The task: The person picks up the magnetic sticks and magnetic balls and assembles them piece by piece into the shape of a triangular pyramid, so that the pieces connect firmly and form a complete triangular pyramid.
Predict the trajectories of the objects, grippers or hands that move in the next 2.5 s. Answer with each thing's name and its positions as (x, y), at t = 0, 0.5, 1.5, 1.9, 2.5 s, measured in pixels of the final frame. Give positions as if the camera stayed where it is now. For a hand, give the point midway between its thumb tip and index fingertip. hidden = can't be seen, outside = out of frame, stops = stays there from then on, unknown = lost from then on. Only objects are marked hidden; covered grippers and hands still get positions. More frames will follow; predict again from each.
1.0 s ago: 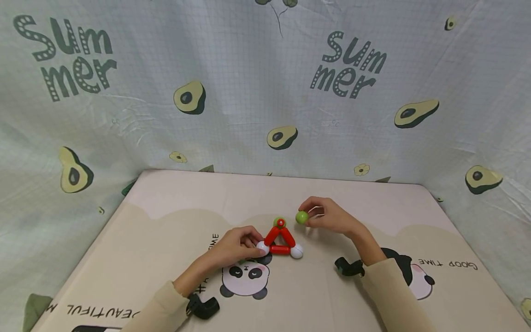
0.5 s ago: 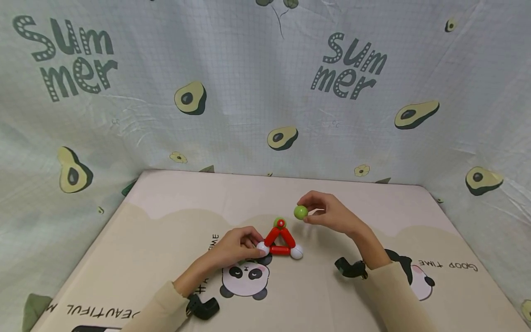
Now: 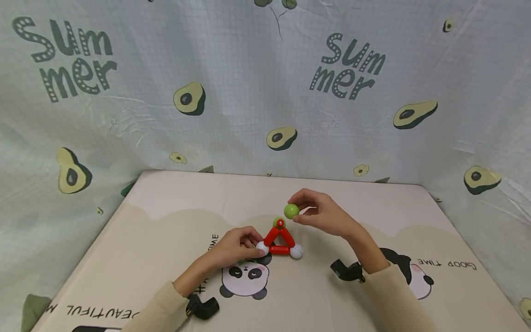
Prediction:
green magnetic ball: (291, 211) (284, 219) (280, 224) stops
right hand: (288, 213) (280, 220) (280, 227) (278, 229) (279, 231)

